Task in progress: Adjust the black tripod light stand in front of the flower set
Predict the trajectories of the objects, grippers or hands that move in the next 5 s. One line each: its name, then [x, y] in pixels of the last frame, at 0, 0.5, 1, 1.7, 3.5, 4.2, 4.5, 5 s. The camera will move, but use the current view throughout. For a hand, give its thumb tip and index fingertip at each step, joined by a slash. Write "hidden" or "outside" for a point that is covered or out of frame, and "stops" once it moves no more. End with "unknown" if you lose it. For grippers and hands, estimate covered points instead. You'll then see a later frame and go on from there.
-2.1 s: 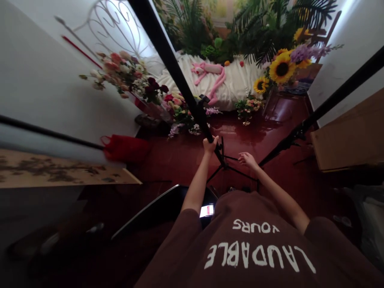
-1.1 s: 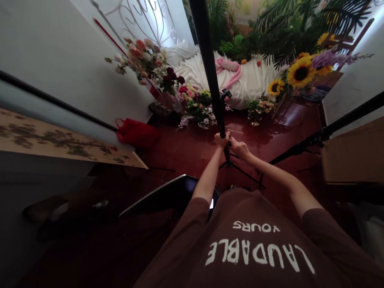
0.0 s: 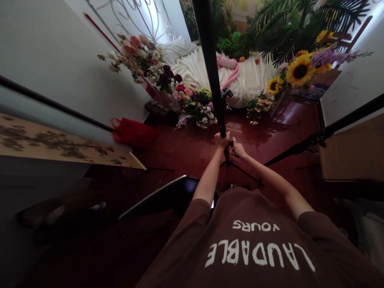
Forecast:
black tripod light stand: [216, 96] [216, 96] [217, 96] [217, 97] [218, 103] [215, 96] stops
black tripod light stand: [325, 134] [325, 134] [325, 134] [325, 134] [325, 134] [325, 134] [350, 112] [344, 112]
left hand: [229, 131]/[227, 137] [228, 131]/[227, 137] [229, 131]/[227, 137] [228, 134]/[228, 134] [231, 134]/[227, 135] [261, 152]/[259, 150] [300, 152]/[298, 143] [305, 149]/[305, 143]
right hand: [233, 137]/[231, 147] [229, 139]/[235, 145] [229, 141]/[235, 137] [215, 117]/[217, 100] unknown

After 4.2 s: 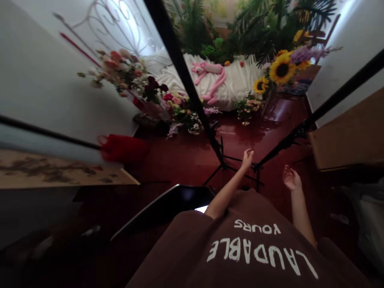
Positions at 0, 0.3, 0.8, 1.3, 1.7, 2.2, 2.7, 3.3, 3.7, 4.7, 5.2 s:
black tripod light stand: [317, 115] [325, 103] [321, 104] [322, 104] [322, 104] [332, 99] [334, 99] [332, 103] [333, 102] [324, 112] [324, 112]
left hand: [253, 151]/[251, 149] [289, 146]/[286, 138] [293, 143]/[292, 137] [293, 143]/[292, 137] [291, 144]/[291, 135] [292, 143]/[292, 135] [292, 142]/[292, 135] [292, 142]/[292, 136] [293, 142]/[293, 136] [225, 154]/[223, 156] [216, 140]/[215, 138]
right hand: [289, 170]/[288, 166] [294, 167]/[292, 165] [298, 143]/[297, 144] [298, 144]/[303, 146] [288, 138]/[293, 136] [313, 113]/[312, 112] [312, 138]/[307, 132] [299, 146]/[300, 139] [299, 138]/[300, 140] [293, 163]/[293, 160] [272, 167]/[273, 165]

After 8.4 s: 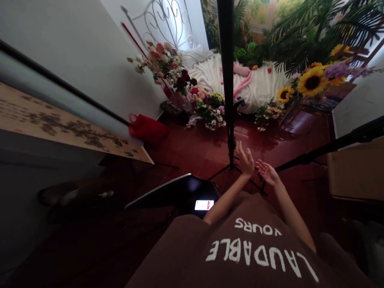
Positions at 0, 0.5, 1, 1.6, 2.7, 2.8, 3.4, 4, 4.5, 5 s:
black tripod light stand: [331, 146] [331, 146] [359, 127] [353, 128] [349, 134] [348, 135] [347, 134] [347, 133] [331, 148] [331, 148]
left hand: [247, 150]/[241, 141] [296, 160]/[297, 152] [313, 158]/[313, 154] [313, 158]/[312, 154] [312, 159]/[312, 153] [311, 159]/[312, 153] [314, 160]/[312, 153] [314, 160]/[313, 154] [264, 162]/[261, 162] unknown
right hand: [264, 165]/[260, 161] [312, 169]/[305, 170] [316, 161]/[315, 164] [316, 164]/[313, 163] [311, 151]/[325, 138] [311, 152]/[326, 140] [322, 166]/[323, 156] [317, 160]/[315, 159] [308, 169]/[303, 166] [267, 179]/[266, 179]

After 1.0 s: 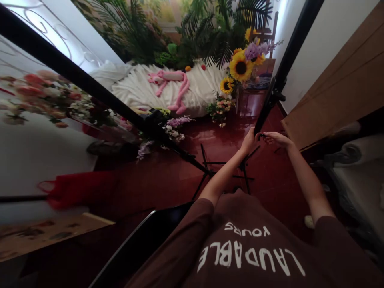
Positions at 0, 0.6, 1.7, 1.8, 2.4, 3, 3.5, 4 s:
black tripod light stand: [274, 94] [272, 95] [269, 102] [269, 103] [268, 103] [268, 102] [264, 120] [264, 120]
left hand: [259, 133]/[258, 130] [259, 133]/[258, 130] [259, 135]/[258, 129] [258, 135]/[258, 129] [260, 134]/[258, 129] [261, 134]/[259, 130] [226, 156]/[225, 158] unknown
right hand: [263, 134]/[263, 137] [265, 137]/[263, 136] [253, 128]/[258, 113] [253, 130]/[259, 114] [267, 137]/[265, 128] [263, 133]/[262, 133] [262, 143]/[258, 143] [236, 169]/[234, 170]

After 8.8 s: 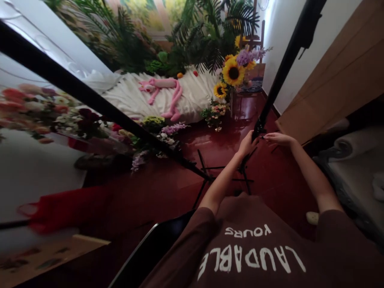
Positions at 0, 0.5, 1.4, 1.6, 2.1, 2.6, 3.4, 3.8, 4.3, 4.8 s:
black tripod light stand: [271, 96] [270, 99] [272, 96] [273, 97] [272, 99] [269, 103] [269, 104] [270, 104] [269, 106] [259, 122]
left hand: [260, 137]/[258, 132] [259, 137]/[257, 133] [257, 138]/[255, 132] [258, 137]/[255, 132] [259, 137]/[255, 134] [258, 137]/[255, 135] [259, 137]/[257, 134] [238, 155]/[234, 150] [185, 159]/[177, 156] [186, 156]/[184, 155]
right hand: [263, 138]/[264, 139] [262, 137]/[266, 138] [250, 122]/[251, 129] [250, 115]/[253, 122] [258, 108]/[258, 110] [264, 141]/[262, 135] [260, 134]/[259, 134] [262, 134]/[260, 133] [262, 134]/[261, 133] [234, 160]/[234, 162]

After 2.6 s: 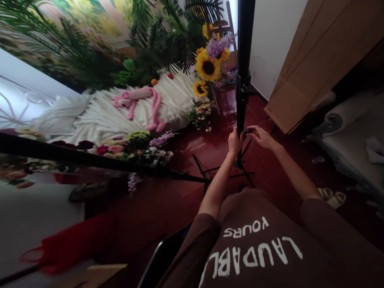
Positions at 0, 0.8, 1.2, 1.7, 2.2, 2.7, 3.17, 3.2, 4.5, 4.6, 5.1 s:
black tripod light stand: [114, 164] [114, 164] [114, 164] [114, 164] [99, 154] [104, 152] stops
black tripod light stand: [242, 94] [243, 96] [243, 95] [242, 99] [236, 118] stops
left hand: [243, 131]/[240, 130] [244, 131]/[242, 128] [228, 154]/[223, 150] [171, 173]/[163, 170] [172, 169]/[171, 167] [172, 168]/[171, 168] [172, 168]/[171, 168] [172, 168]/[171, 168] [142, 158]/[126, 154] [142, 158]/[127, 154] [158, 174]/[140, 175]
right hand: [250, 135]/[247, 129] [245, 128]/[244, 128] [247, 128]/[245, 127] [247, 127]/[246, 127] [225, 160]/[225, 162] [178, 172]/[181, 176] [184, 174]/[183, 175] [184, 173]/[184, 174] [183, 174]/[187, 171] [183, 175]/[188, 171] [204, 167]/[204, 165]

